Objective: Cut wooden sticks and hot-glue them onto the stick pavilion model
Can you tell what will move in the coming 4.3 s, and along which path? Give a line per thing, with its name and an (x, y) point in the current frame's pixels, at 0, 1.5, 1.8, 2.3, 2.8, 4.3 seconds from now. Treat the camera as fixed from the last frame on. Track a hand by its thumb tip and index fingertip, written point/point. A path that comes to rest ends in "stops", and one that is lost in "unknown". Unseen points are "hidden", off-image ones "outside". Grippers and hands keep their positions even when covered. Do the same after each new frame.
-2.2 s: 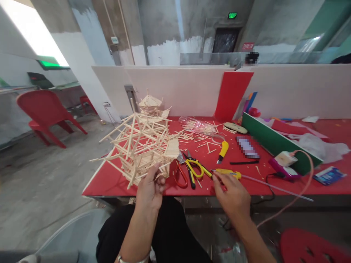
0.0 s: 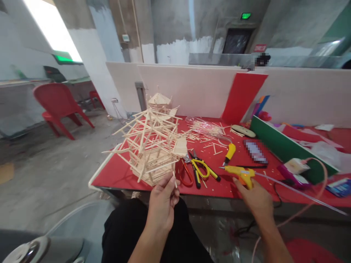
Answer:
red and yellow scissors: (191, 164) (218, 192) (209, 206) (208, 208) (208, 207) (201, 154)
short wooden stick: (175, 180) (187, 182) (186, 180) (191, 183) (192, 181) (179, 185)
left hand: (179, 177)/(175, 173) (188, 185)/(181, 184) (188, 183)/(184, 177) (195, 185)/(194, 182) (198, 187)/(196, 184) (179, 181)/(175, 177)
right hand: (235, 178)/(245, 183) (204, 192)/(207, 183) (199, 209)/(203, 190) (203, 211)/(203, 194) (203, 211)/(203, 193) (199, 157)/(199, 156)

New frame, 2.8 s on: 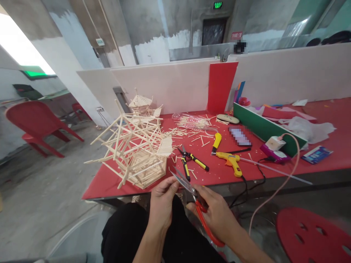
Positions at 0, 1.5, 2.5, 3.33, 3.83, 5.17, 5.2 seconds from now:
red and yellow scissors: (196, 199) (189, 149) stops
large stick pavilion model: (135, 151) (135, 151) (135, 152) (134, 154) (134, 153) (113, 152) (113, 151)
short wooden stick: (175, 178) (164, 185) (171, 149) (171, 148) (170, 147) (163, 165) (163, 165)
left hand: (180, 183)/(180, 180) (163, 180)/(161, 177) (176, 160)/(171, 153) (174, 163)/(170, 158) (173, 166)/(170, 161) (142, 169)/(139, 169) (146, 168)/(145, 168)
right hand: (190, 204)/(189, 186) (185, 153)/(186, 152) (173, 148)/(171, 148) (174, 148)/(170, 147) (173, 149)/(170, 147) (167, 167)/(168, 166) (167, 167)/(168, 166)

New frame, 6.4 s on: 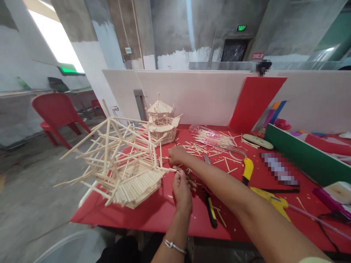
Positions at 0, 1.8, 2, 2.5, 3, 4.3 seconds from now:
short wooden stick: hidden hidden (189, 192) (191, 200) (194, 203) (193, 205)
long wooden stick: hidden (195, 166) (202, 184) (202, 187) (197, 194) (197, 194)
left hand: (183, 170)/(186, 175) (191, 185)/(190, 179) (192, 194)/(193, 189) (195, 199)/(194, 193) (199, 206)/(203, 204) (196, 204)/(201, 204)

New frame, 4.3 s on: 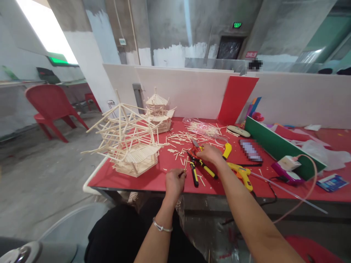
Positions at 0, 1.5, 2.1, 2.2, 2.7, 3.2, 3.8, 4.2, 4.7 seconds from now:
red and yellow scissors: (199, 148) (195, 139) stops
black and yellow pliers: (197, 166) (201, 191) (193, 186) (193, 186) (195, 183) (211, 176) (210, 179) (208, 179) (207, 184)
short wooden stick: (182, 174) (182, 173) (183, 172) (183, 172) (185, 167) (189, 161) (188, 163) (186, 165) (184, 166)
long wooden stick: (185, 167) (184, 165) (185, 165) (185, 165) (189, 165) (204, 152) (203, 155) (201, 155) (198, 155)
left hand: (184, 173)/(187, 173) (184, 172)/(187, 175) (183, 174)/(186, 179) (183, 174)/(186, 179) (185, 171)/(188, 172) (191, 162)/(192, 168) (192, 162)/(191, 170) (192, 163)/(189, 171) (189, 166)/(186, 170)
right hand: (197, 153)/(201, 150) (216, 201)/(211, 184) (207, 195)/(205, 178) (207, 195)/(204, 178) (208, 195)/(205, 181) (212, 199)/(201, 182) (210, 203)/(199, 186) (209, 204)/(197, 184) (211, 211)/(200, 196)

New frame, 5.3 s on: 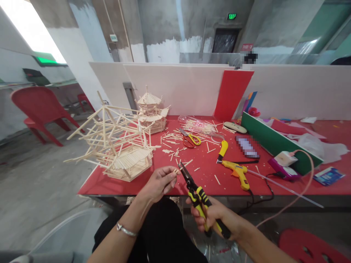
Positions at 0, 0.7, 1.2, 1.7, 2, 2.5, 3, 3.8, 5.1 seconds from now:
black and yellow pliers: (197, 196) (203, 194) (209, 194) (203, 204) (207, 206) (205, 208) (200, 209) (212, 190) (199, 170)
long wooden stick: (188, 163) (188, 163) (188, 163) (188, 163) (188, 163) (188, 163) (196, 172) (177, 170) (173, 170)
left hand: (178, 172)/(179, 175) (179, 158)/(178, 163) (193, 155)/(191, 160) (172, 160)/(171, 165) (175, 167)/(173, 168) (171, 168)/(169, 167) (193, 176)/(187, 182) (174, 174)/(172, 172) (174, 172)/(176, 175)
right hand: (208, 226)/(189, 203) (206, 218)/(193, 201) (215, 219)/(200, 200) (210, 232)/(194, 211) (215, 236)/(198, 214) (217, 237)/(197, 214) (214, 232)/(196, 215) (221, 210)/(209, 185) (198, 183)/(199, 163)

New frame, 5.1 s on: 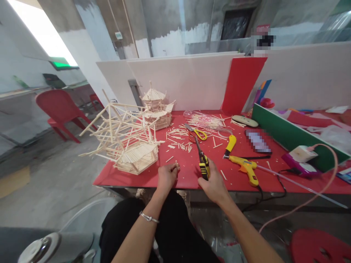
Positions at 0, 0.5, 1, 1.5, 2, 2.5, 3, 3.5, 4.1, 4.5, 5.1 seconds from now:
black and yellow pliers: (203, 164) (194, 174) (182, 156) (182, 157) (180, 157) (201, 172) (190, 177) (190, 177) (191, 176) (193, 181) (202, 185)
long wooden stick: (177, 164) (177, 166) (170, 166) (168, 171) (169, 172) (171, 170) (167, 170) (168, 170) (170, 171) (170, 175) (188, 172)
left hand: (179, 167)/(180, 169) (179, 167)/(181, 168) (178, 169)/(182, 168) (183, 168)/(184, 169) (182, 170)/(183, 168) (180, 170)/(181, 172) (176, 171)/(180, 174) (176, 170)/(179, 172) (177, 170)/(180, 171) (177, 169)/(181, 171) (187, 169)/(185, 178)
right hand: (202, 177)/(204, 157) (199, 187)/(200, 168) (180, 164)/(180, 158) (181, 165)/(179, 158) (179, 166)/(176, 158) (205, 183)/(203, 166) (197, 189)/(197, 172) (198, 190)/(198, 174) (198, 190)/(197, 179) (199, 196)/(195, 183) (206, 203)/(197, 180)

